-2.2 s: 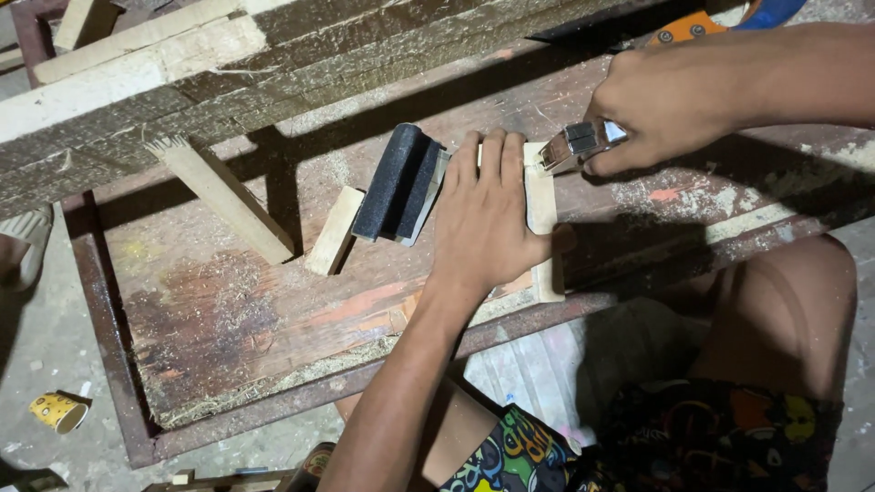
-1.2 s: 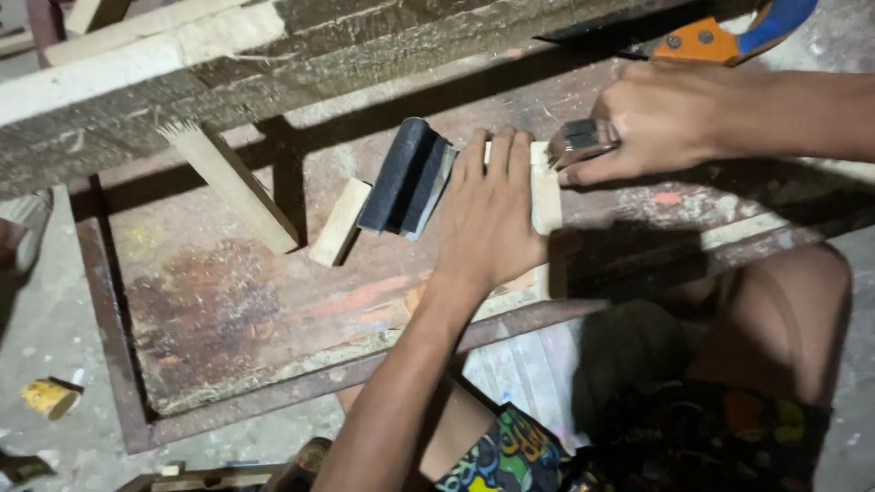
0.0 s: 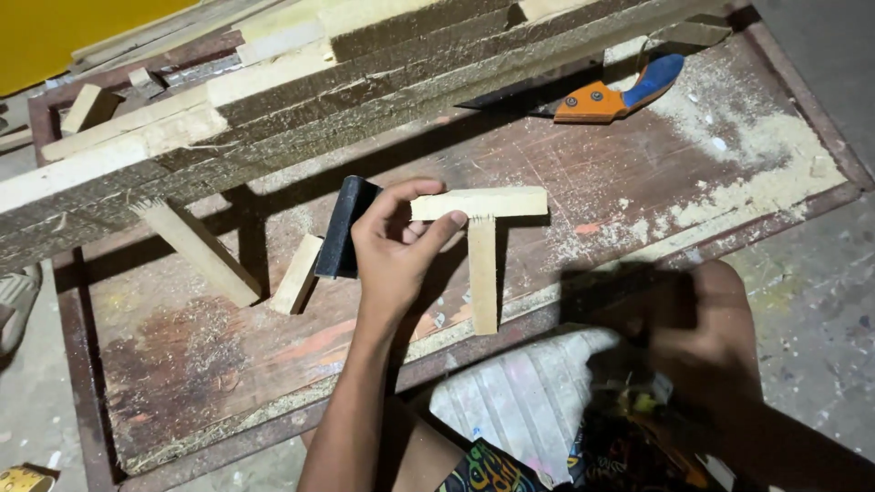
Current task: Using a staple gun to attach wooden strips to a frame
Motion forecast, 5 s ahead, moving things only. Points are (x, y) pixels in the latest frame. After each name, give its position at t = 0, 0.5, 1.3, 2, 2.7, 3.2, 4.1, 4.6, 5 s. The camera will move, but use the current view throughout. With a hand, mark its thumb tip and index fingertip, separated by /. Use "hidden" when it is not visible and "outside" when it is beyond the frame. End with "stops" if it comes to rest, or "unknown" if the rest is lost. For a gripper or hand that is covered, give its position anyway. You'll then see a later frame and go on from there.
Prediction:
black and orange staple gun: hidden (668, 385) (623, 212) (623, 212) (595, 201) (608, 199) (516, 202) stops
T-shaped wooden strip piece: (481, 232) (482, 230) (487, 225) (495, 226) (453, 253) (443, 243) (477, 243) stops
left hand: (461, 219)/(435, 187) (448, 210)/(420, 189) (457, 220)/(418, 194) (457, 214)/(424, 195) (453, 210)/(449, 187) (425, 189)/(451, 182) (448, 208)/(457, 183) (444, 209)/(453, 180) (443, 211)/(451, 178)

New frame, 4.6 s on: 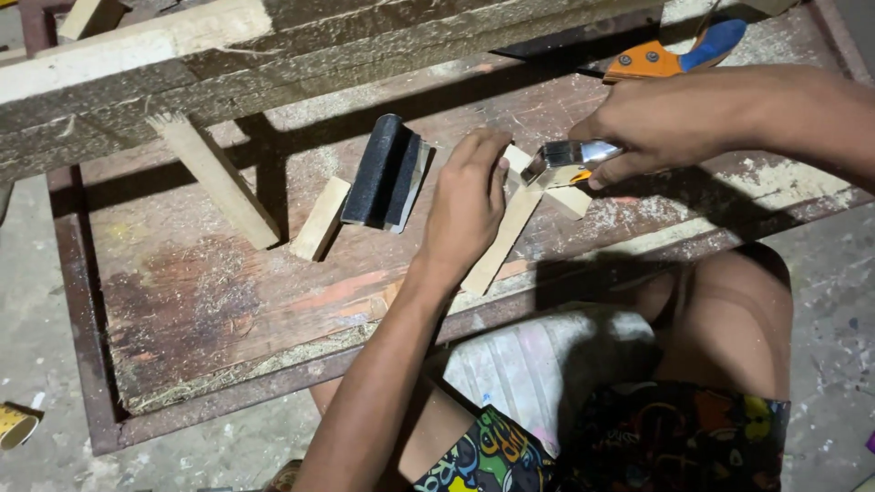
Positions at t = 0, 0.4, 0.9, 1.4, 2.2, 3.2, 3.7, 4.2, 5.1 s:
black and orange staple gun: (574, 161) (578, 162) (577, 165) (579, 164) (566, 162) (622, 160) (688, 223) (609, 162) (569, 149)
left hand: (499, 162)/(511, 132) (496, 166)/(507, 129) (496, 167)/(510, 131) (501, 162)/(508, 132) (500, 157)/(515, 127) (489, 112)/(500, 83) (530, 207)/(505, 139) (475, 151)/(467, 172) (475, 150)/(466, 175)
right hand: (596, 188)/(602, 165) (597, 190)/(601, 171) (597, 193)/(606, 171) (601, 190)/(609, 167) (559, 205)/(635, 186) (613, 193)/(656, 184) (680, 246)/(684, 243) (618, 196)/(624, 174) (569, 181)/(592, 158)

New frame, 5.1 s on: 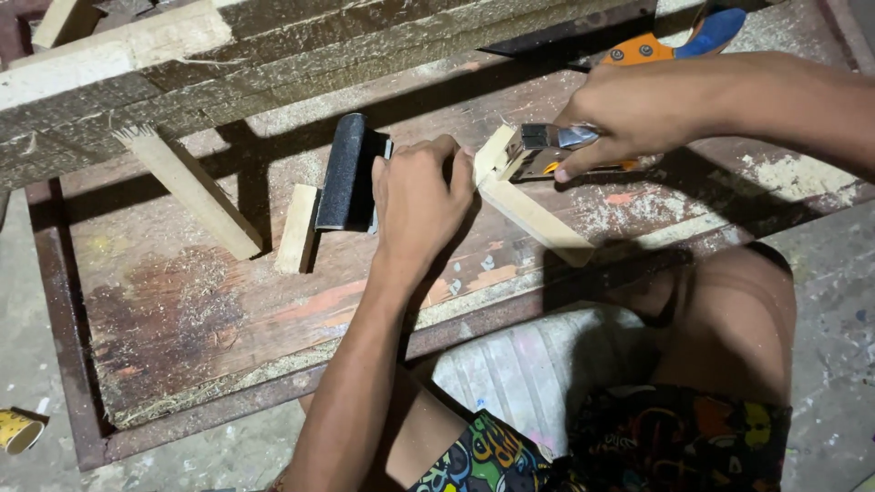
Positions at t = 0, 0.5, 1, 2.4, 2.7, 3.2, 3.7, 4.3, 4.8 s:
black and orange staple gun: (558, 150) (563, 149) (542, 136) (583, 164) (564, 152) (567, 146) (602, 167) (620, 171) (648, 163)
left hand: (461, 153)/(453, 178) (550, 142)/(534, 124) (521, 167)/(512, 140) (471, 201)/(472, 169) (473, 201)/(473, 168) (472, 201)/(469, 168) (491, 204)/(499, 178) (479, 204)/(506, 158) (496, 177)/(484, 140)
right hand: (559, 183)/(584, 158) (556, 169)/(595, 160) (540, 177)/(565, 155) (607, 182)/(615, 155) (571, 174)/(592, 158) (582, 165)/(591, 145) (624, 196)/(621, 144) (614, 209)/(630, 175) (616, 207)/(638, 158)

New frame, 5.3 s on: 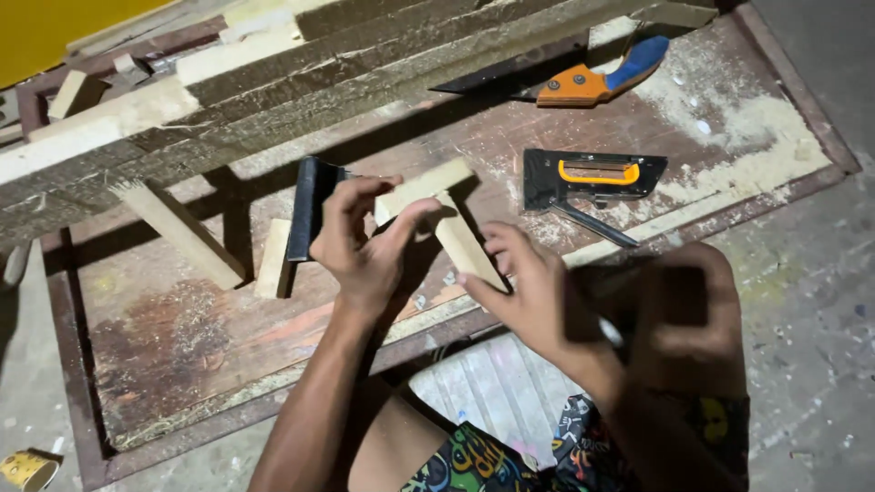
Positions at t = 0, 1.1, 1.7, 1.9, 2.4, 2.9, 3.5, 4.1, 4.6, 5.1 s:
black and orange staple gun: (591, 182) (576, 180) (542, 177) (529, 185) (526, 179) (516, 179) (499, 172) (524, 155) (504, 176) (484, 185)
left hand: (436, 202)/(378, 182) (429, 187)/(420, 186) (444, 217)/(427, 197) (443, 218)/(428, 198) (441, 218)/(425, 198) (440, 217)/(424, 200) (440, 216)/(425, 197) (427, 226)/(425, 194) (427, 213)/(437, 184) (430, 216)/(433, 183)
right hand: (469, 281)/(486, 230) (566, 224)/(586, 167) (546, 207)/(530, 188) (532, 204)/(542, 196) (534, 202)/(532, 192) (526, 203)/(540, 186) (496, 209)/(545, 196) (535, 183)/(550, 164) (531, 187)/(526, 164) (511, 189)/(507, 174)

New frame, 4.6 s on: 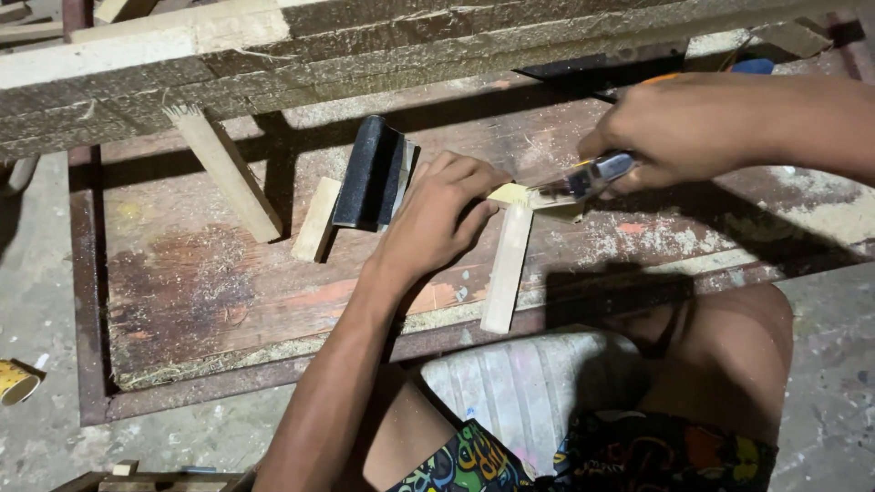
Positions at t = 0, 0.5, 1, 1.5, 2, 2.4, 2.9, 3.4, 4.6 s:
black and orange staple gun: (585, 180) (562, 185) (554, 181) (551, 178) (549, 178) (550, 182) (673, 209) (695, 383) (650, 208)
T-shaped wooden strip piece: (517, 223) (514, 228) (515, 226) (515, 224) (514, 225) (515, 228) (514, 225) (532, 205) (486, 234)
left hand: (495, 204)/(512, 175) (496, 207)/(507, 173) (493, 206)/(505, 175) (492, 206)/(504, 173) (496, 209)/(503, 170) (491, 208)/(500, 162) (493, 209)/(503, 175) (501, 187)/(500, 162) (478, 167)/(460, 187)
right hand: (612, 197)/(611, 172) (590, 195)/(587, 179) (572, 207)/(599, 175) (567, 201)/(597, 178) (556, 203)/(602, 178) (554, 206)/(595, 178) (701, 225)/(676, 192) (711, 415)/(692, 388) (599, 249)/(636, 199)

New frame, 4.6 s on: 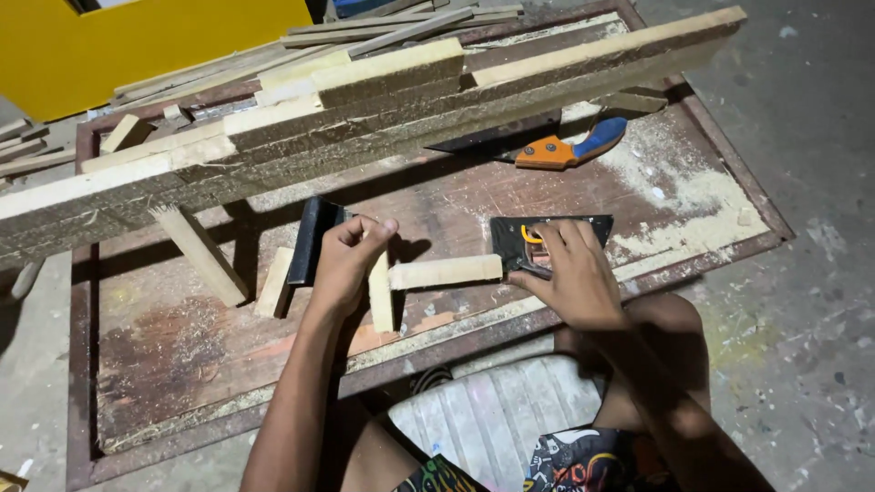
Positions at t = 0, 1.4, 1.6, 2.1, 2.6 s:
T-shaped wooden strip piece: (410, 276) (416, 255) (478, 293) (509, 321) (569, 330)
left hand: (394, 225)/(385, 242) (378, 211)/(398, 201) (441, 257)/(454, 234) (484, 293)/(488, 266) (302, 163)/(289, 165)
right hand: (513, 279)/(532, 235) (501, 320)/(530, 248) (564, 284)/(550, 269) (573, 323)/(569, 295) (617, 294)/(596, 286)

